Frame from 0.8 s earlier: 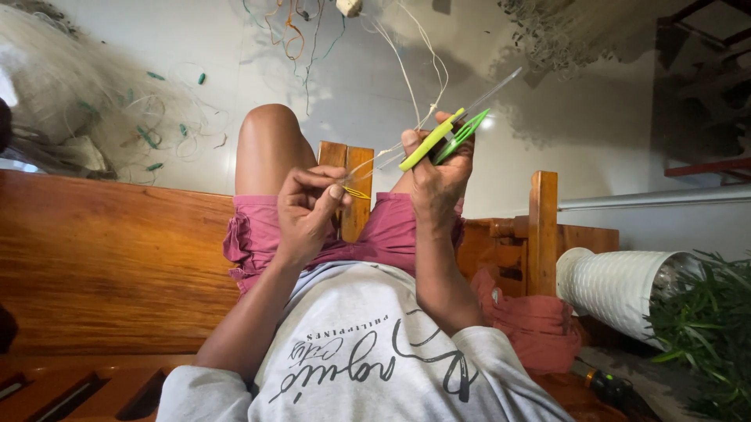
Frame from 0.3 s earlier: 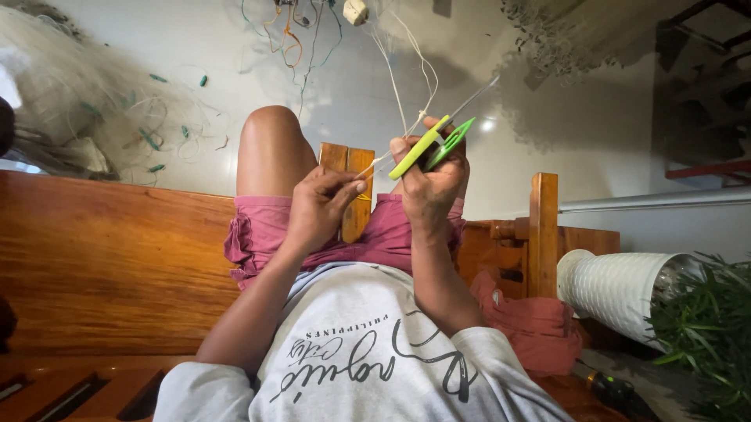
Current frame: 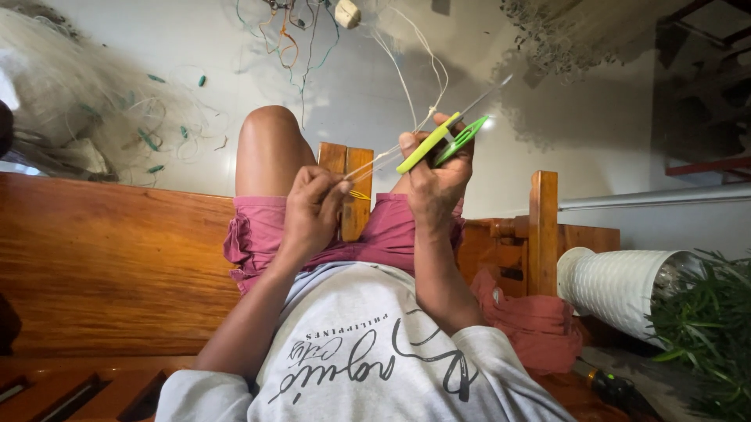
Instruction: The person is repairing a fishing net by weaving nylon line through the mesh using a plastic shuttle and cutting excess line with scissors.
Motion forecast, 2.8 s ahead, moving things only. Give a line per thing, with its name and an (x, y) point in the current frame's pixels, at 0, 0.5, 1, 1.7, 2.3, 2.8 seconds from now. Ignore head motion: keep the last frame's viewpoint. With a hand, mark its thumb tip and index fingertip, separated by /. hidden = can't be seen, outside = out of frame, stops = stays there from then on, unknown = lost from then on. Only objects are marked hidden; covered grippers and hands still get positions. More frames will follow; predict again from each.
scissors with lime-green handles: (446, 128) (445, 124) (456, 162) (393, 194) stops
green plastic net shuttle: (460, 141) (461, 135) (478, 162) (412, 201) stops
white nylon net line with float: (421, 121) (420, 117) (352, 108) (362, 96) (359, 104) (365, 105)
left hand: (349, 187)/(351, 183) (341, 186)/(343, 182) (341, 181)/(344, 183) (331, 160)/(340, 158) (346, 163)/(351, 162) (351, 173)/(356, 173)
right hand: (404, 137)/(438, 118) (405, 134)/(438, 114) (414, 182)/(445, 143) (391, 224)/(385, 180) (390, 222)/(384, 180) (406, 218)/(389, 175)

